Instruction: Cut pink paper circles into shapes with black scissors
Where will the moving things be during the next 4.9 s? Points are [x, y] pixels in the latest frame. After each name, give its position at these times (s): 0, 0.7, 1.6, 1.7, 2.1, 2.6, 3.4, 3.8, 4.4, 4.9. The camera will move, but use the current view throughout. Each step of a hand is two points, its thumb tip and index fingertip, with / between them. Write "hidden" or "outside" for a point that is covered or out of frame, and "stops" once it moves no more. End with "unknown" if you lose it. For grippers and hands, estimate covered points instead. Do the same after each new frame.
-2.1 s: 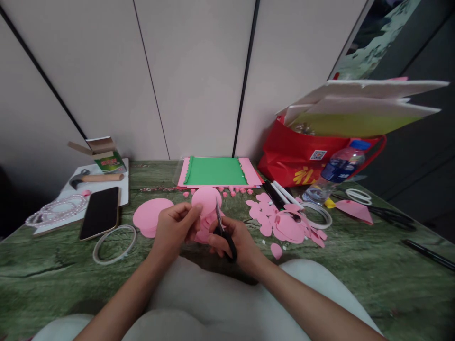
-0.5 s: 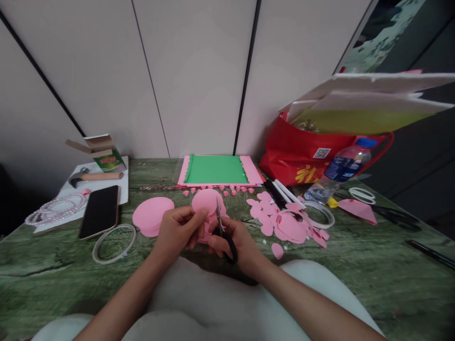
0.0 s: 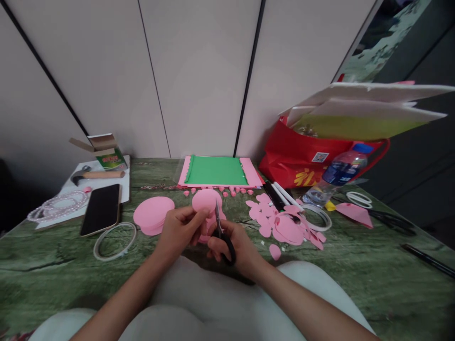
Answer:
left hand: [208, 210]/[207, 224] [212, 214]/[205, 236] [208, 211]/[202, 232] [207, 211]/[202, 232] [201, 206]/[198, 226] [207, 210]/[203, 229] [206, 210]/[202, 228] [202, 206]/[199, 226] [211, 216]/[198, 233] [208, 212]/[203, 224]

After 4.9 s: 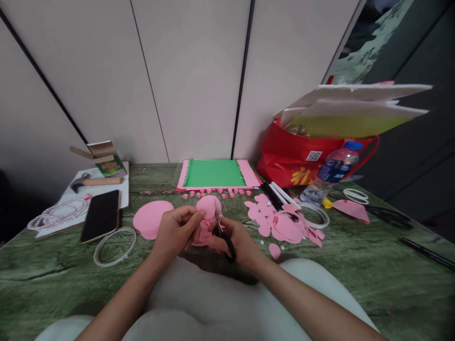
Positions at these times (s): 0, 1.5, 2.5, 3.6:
black-handled scissors: [223, 235] [223, 234] [226, 226] [237, 212]
pink paper circle cut into a spiral: [207, 207] [205, 206] [204, 215] [201, 228]
left hand: [206, 213]/[202, 225] [204, 210]/[200, 224] [202, 208]/[197, 224] [190, 235]/[191, 218]
right hand: [204, 243]/[211, 233] [205, 241]/[212, 237] [209, 231]/[216, 231] [226, 211]/[232, 203]

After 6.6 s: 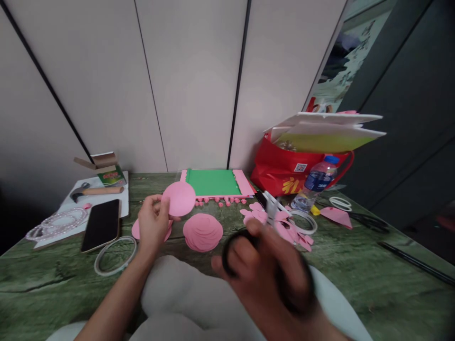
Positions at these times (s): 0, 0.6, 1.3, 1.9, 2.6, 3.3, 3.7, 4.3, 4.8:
black-handled scissors: [269, 248] [233, 218] [220, 240] [222, 239] stops
pink paper circle: [178, 199] [206, 210] [192, 207] [198, 210] stops
left hand: [170, 199]/[167, 198] [212, 223]/[209, 224] [205, 215]/[204, 228] [209, 219]/[203, 237] [208, 220]/[204, 228] [209, 221]/[204, 219] [209, 221]/[205, 219] [211, 224]/[204, 224] [211, 224]/[206, 223]
right hand: [249, 265]/[237, 270] [216, 218]/[223, 214] [202, 254]/[209, 242] [204, 245]/[209, 241] [206, 248]/[210, 244] [207, 245]/[213, 245] [205, 249]/[212, 246] [207, 249]/[211, 237] [208, 247]/[214, 241]

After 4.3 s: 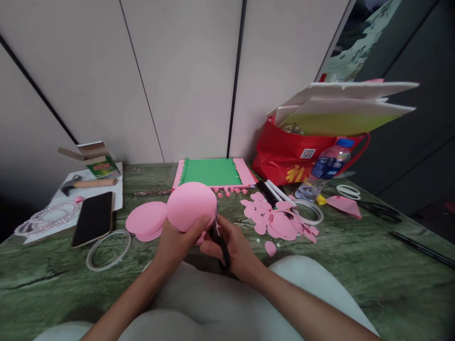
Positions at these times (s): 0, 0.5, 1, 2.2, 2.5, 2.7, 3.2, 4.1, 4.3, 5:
pink paper circle: [192, 207] [192, 204] [192, 203] [194, 203] [195, 201] [195, 202] [199, 202] [201, 203] [201, 203] [203, 199]
left hand: [206, 218]/[199, 217] [206, 218]/[201, 217] [205, 217]/[196, 232] [206, 219]/[196, 235] [206, 214]/[205, 238] [208, 218]/[199, 239] [209, 220]/[196, 239] [209, 219]/[203, 238] [210, 220]/[204, 237] [207, 216]/[202, 232]

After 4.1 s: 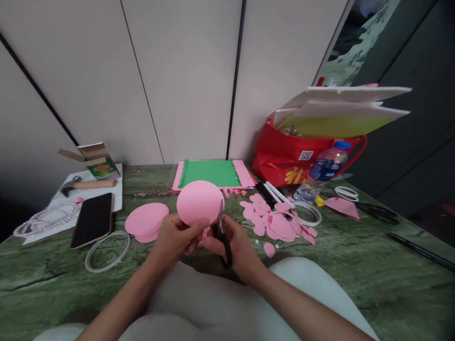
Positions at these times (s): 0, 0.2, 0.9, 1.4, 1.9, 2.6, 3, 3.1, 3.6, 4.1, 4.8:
left hand: [208, 220]/[202, 238] [209, 221]/[203, 238] [206, 217]/[201, 233] [208, 220]/[198, 240] [206, 219]/[195, 239] [206, 221]/[195, 237] [206, 218]/[194, 234] [205, 218]/[193, 233] [207, 218]/[197, 240] [208, 223]/[195, 239] [207, 217]/[202, 236]

